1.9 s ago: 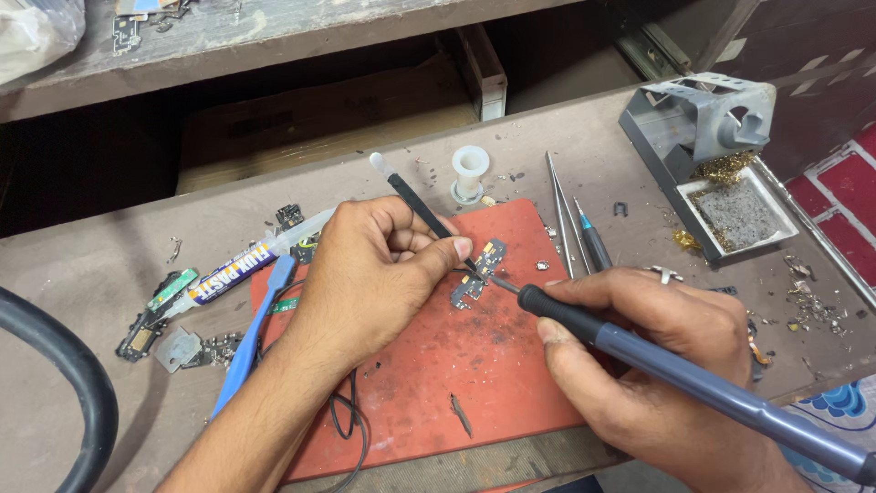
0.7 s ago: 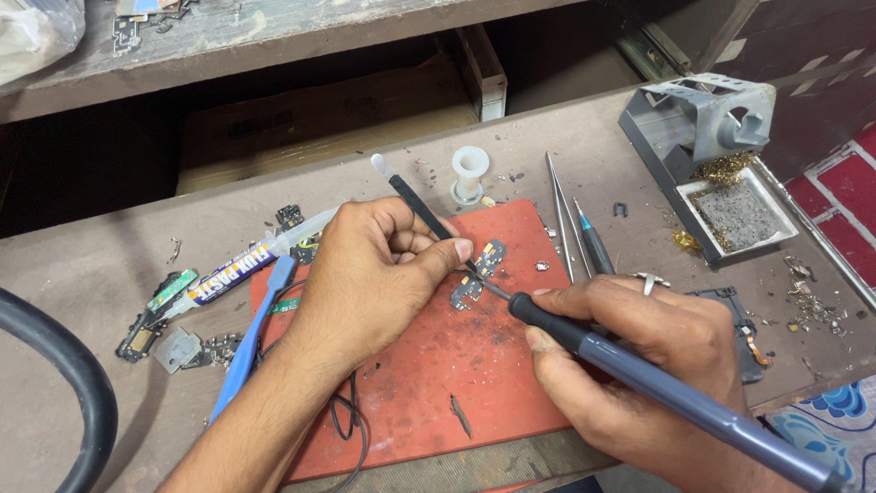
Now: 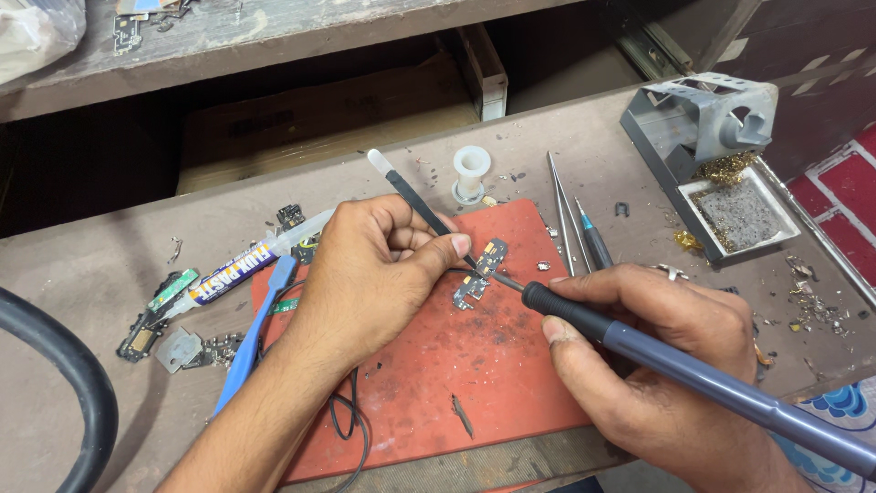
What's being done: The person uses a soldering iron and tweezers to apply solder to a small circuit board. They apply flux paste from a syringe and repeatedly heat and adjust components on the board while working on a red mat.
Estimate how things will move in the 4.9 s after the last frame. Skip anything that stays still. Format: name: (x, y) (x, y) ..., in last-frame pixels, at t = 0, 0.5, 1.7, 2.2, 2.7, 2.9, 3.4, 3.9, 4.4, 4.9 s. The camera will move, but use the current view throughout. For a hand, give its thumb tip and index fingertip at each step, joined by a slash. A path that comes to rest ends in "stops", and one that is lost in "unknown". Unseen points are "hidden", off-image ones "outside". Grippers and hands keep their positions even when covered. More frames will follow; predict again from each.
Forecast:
blue soldering iron with black grip: (673, 366) (671, 365) (665, 371) (669, 369) (677, 365) (680, 362) (698, 348) (703, 347) (715, 344) (729, 337)
black tweezers with silver end: (420, 207) (422, 207) (424, 209) (424, 207) (420, 206) (421, 206) (410, 179) (365, 124) (358, 280) (357, 133)
left hand: (461, 241)/(435, 264) (465, 243)/(439, 264) (466, 245)/(439, 264) (465, 244)/(440, 265) (467, 240)/(444, 260) (466, 239)/(444, 259) (456, 219)/(441, 234) (409, 191)/(407, 191) (344, 318)/(346, 285) (362, 171)/(335, 143)
right hand: (554, 321)/(557, 290) (552, 320)/(556, 292) (546, 328)/(552, 299) (551, 322)/(556, 293) (558, 318)/(561, 286) (565, 313)/(567, 283) (582, 304)/(587, 271) (581, 310)/(582, 274) (592, 308)/(591, 270) (606, 293)/(610, 257)

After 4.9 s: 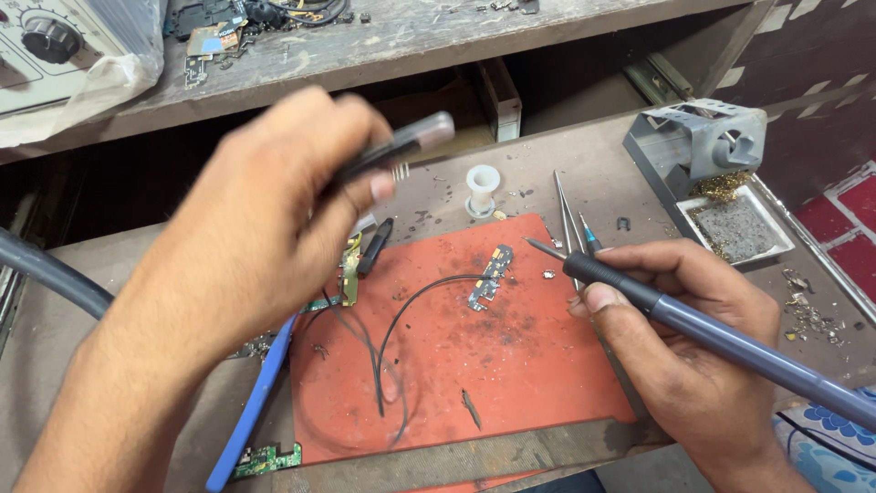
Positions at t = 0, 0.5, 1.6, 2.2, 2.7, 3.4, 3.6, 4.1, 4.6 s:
blue soldering iron with black grip: (706, 330) (723, 327) (721, 330) (735, 328) (751, 331) (765, 327) (766, 323) (773, 328) (784, 326)
black tweezers with silver end: (383, 153) (298, 24) (468, 282) (487, 272) (518, 288) (520, 284) (542, 260) (581, 285) (590, 269)
small dark circuit board with gold pads: (490, 278) (490, 278) (484, 293) (488, 291) (510, 268) (555, 248) (556, 274) (578, 254) hidden
thin black cable: (379, 356) (429, 296) (464, 242) (485, 226) (464, 233) (476, 229) (480, 215) (501, 223) (548, 213)
left hand: (387, 183)/(366, 161) (339, 4)/(380, 35) (486, 338)/(444, 305) (495, 308)/(456, 294) (464, 310)/(467, 292) (492, 298)/(474, 286) (520, 284)/(501, 267) (557, 301)/(535, 286) (535, 278)/(533, 277)
right hand: (597, 293)/(602, 261) (625, 282)/(627, 253) (626, 285)/(628, 255) (644, 277)/(647, 248) (657, 275)/(661, 247) (686, 268)/(688, 242) (684, 267)/(687, 238) (685, 268)/(687, 241) (709, 262)/(704, 237)

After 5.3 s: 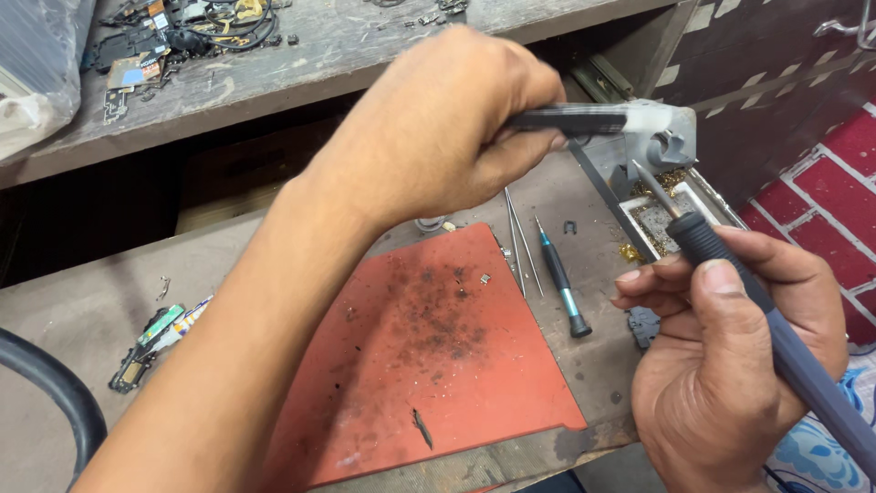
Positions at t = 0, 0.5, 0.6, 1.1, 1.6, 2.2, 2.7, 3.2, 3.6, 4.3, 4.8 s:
blue soldering iron with black grip: (769, 326) (782, 328) (779, 327) (768, 325) (655, 316) (513, 363) (473, 378) (473, 374) (474, 376) (484, 379) (487, 385)
black tweezers with silver end: (568, 120) (539, 177) (531, 188) (532, 165) (412, 187) (389, 300) (389, 340) (388, 342) (390, 342) (400, 341) (405, 341)
thin black cable: (534, 182) (559, 157) (558, 171) (539, 180) stops
black and green phone board: (144, 348) (144, 348) (144, 348) (144, 348) (144, 348) (144, 348) (144, 348) (173, 313) (177, 313) (222, 219) (252, 258)
left hand: (543, 147)/(527, 129) (508, 183)/(517, 174) (499, 184)/(506, 181) (504, 171)/(508, 158) (389, 194)/(411, 189) (362, 307)/(372, 275) (126, 292)/(152, 264) (139, 319)/(151, 303) (144, 320)/(159, 304) (206, 232)/(223, 190) (225, 264)/(255, 235)
right hand: (721, 271)/(720, 243) (738, 273)/(733, 249) (737, 273)/(737, 246) (712, 266)/(711, 238) (580, 284)/(575, 243) (413, 347)/(411, 261) (399, 361)/(390, 306) (403, 362)/(394, 310) (404, 362)/(395, 310) (412, 360)/(401, 312) (416, 363)/(404, 313)

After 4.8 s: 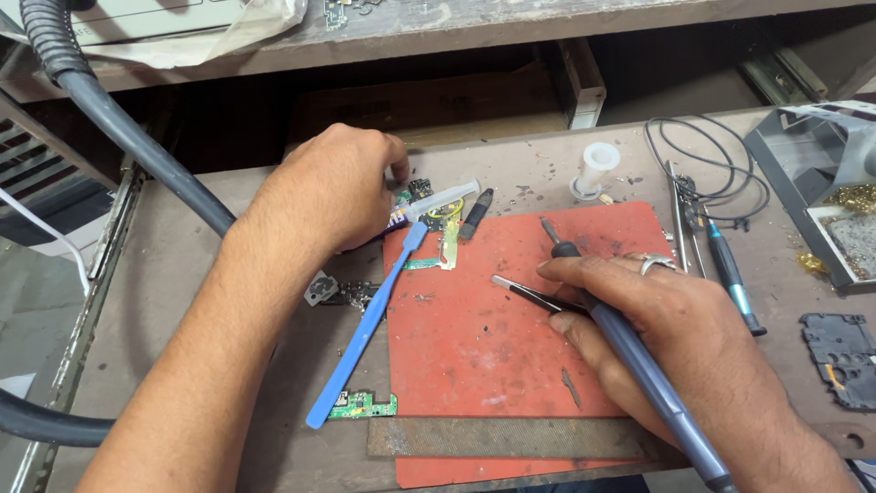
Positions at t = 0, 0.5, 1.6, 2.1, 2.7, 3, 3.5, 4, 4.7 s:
blue soldering iron with black grip: (638, 359) (636, 358) (689, 339) (689, 338) (726, 339) (730, 335) (742, 329) (800, 288) (842, 251)
black tweezers with silver end: (550, 301) (551, 301) (597, 276) (601, 277) (641, 271) (640, 270) (663, 259) (643, 248) (643, 248)
narrow blue-gray circuit board: (424, 193) (420, 188) (482, 202) (515, 234) (552, 270) (566, 266) (552, 267) stops
black and green phone board: (400, 196) hidden hidden hidden (367, 216) stops
flux paste syringe: (402, 215) (402, 215) hidden (410, 198) (400, 213) stops
yellow rubber band: (442, 211) (442, 211) (496, 219) (459, 189) stops
left hand: (374, 197)/(401, 175) (386, 188)/(433, 171) (463, 164)/(480, 154) (398, 169)/(445, 136) (574, 230)/(599, 209) (570, 232)/(583, 224) (517, 270)/(512, 266) (503, 236)/(520, 234) (608, 253)/(625, 236)
right hand: (560, 324)/(551, 274) (562, 321)/(552, 272) (603, 294)/(602, 245) (611, 299)/(608, 249) (644, 286)/(655, 237) (646, 287)/(657, 243) (666, 278)/(676, 229) (743, 246)/(683, 214) outside/(792, 232)

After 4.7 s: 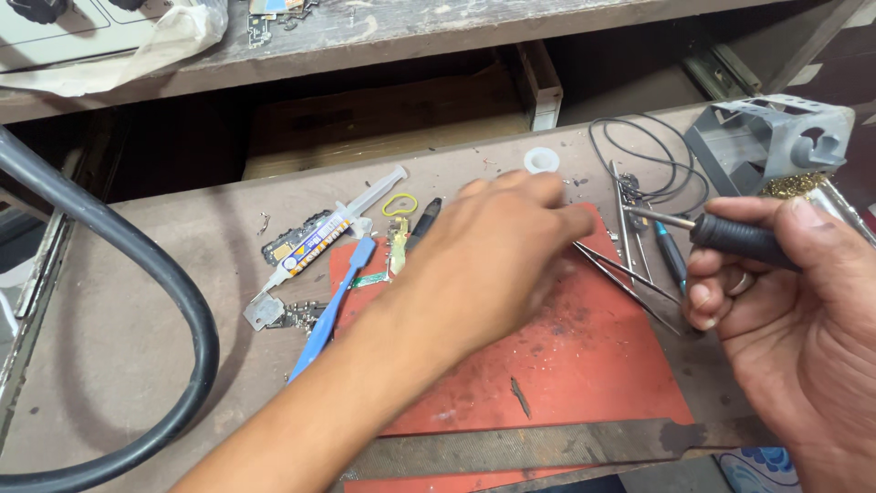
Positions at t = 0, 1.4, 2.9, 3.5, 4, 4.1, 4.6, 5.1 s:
blue soldering iron with black grip: (773, 246) (704, 279) (677, 352) (679, 346) stops
black tweezers with silver end: (627, 279) (434, 190) (443, 213) stops
left hand: (553, 260)/(568, 242) (457, 229)/(458, 215) (469, 246)/(459, 241) stops
right hand: (802, 219)/(729, 229) (632, 265)/(609, 256) (550, 331)/(544, 298) (553, 328)/(547, 297) (551, 326)/(548, 296) (557, 326)/(553, 297) (553, 325)/(547, 294) (554, 328)/(546, 297)

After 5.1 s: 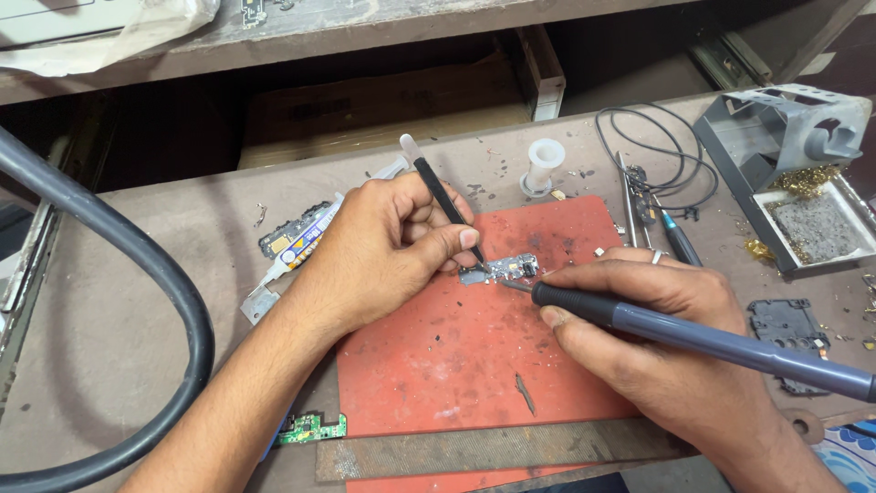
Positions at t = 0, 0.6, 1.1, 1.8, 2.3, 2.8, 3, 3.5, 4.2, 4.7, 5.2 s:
blue soldering iron with black grip: (684, 333) (685, 331) (684, 329) (680, 324) (682, 327) (695, 315) (694, 318) (692, 314) (690, 312) (683, 312) (691, 315)
right hand: (556, 318)/(548, 286) (554, 321)/(543, 284) (555, 317)/(548, 283) (556, 314)/(548, 277) (555, 313)/(548, 279) (568, 307)/(564, 277) (570, 310)/(564, 278) (568, 300)/(565, 266) (567, 302)/(563, 267) (568, 302)/(566, 274) (564, 305)/(562, 277)

